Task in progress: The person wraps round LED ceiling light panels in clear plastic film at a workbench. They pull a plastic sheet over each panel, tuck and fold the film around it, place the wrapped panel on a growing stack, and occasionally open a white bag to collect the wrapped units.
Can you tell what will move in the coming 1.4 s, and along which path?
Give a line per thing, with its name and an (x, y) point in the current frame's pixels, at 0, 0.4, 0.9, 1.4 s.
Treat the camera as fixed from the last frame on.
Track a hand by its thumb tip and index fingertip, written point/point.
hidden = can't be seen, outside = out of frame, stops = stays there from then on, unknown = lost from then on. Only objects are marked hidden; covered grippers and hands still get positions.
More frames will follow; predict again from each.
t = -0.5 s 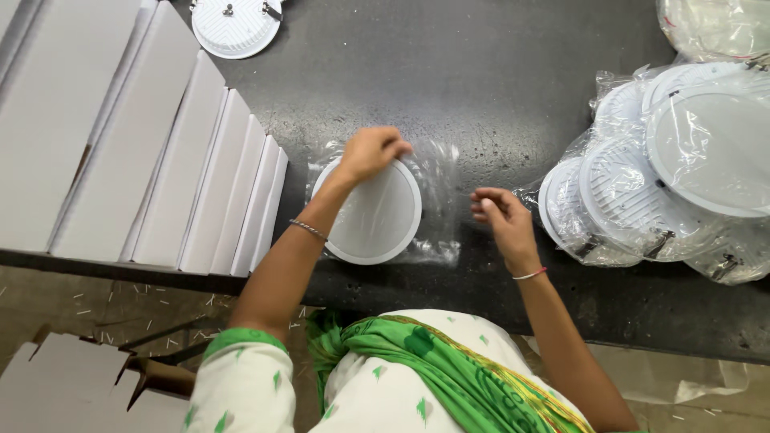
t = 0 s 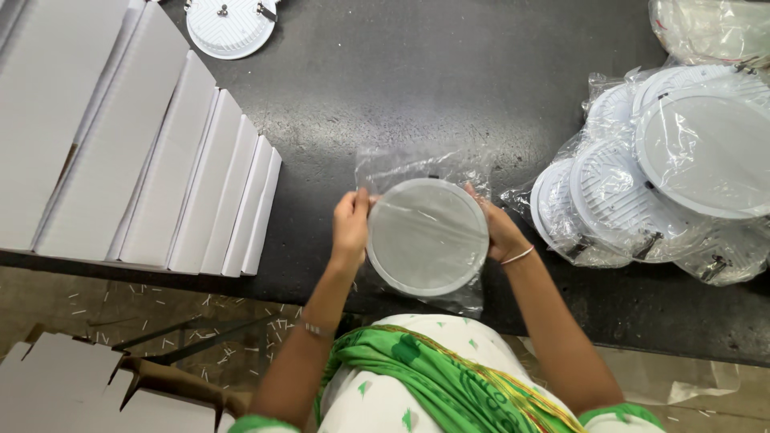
round LED panel in clear plastic wrap: (427, 236) (433, 257) (440, 270) (436, 272)
left hand: (366, 186)/(376, 196) (417, 199)/(414, 194) (422, 213)/(422, 198) (499, 264)/(474, 216)
right hand: (466, 192)/(443, 203) (458, 192)/(431, 204) (454, 233)/(442, 230) (456, 229)/(441, 227)

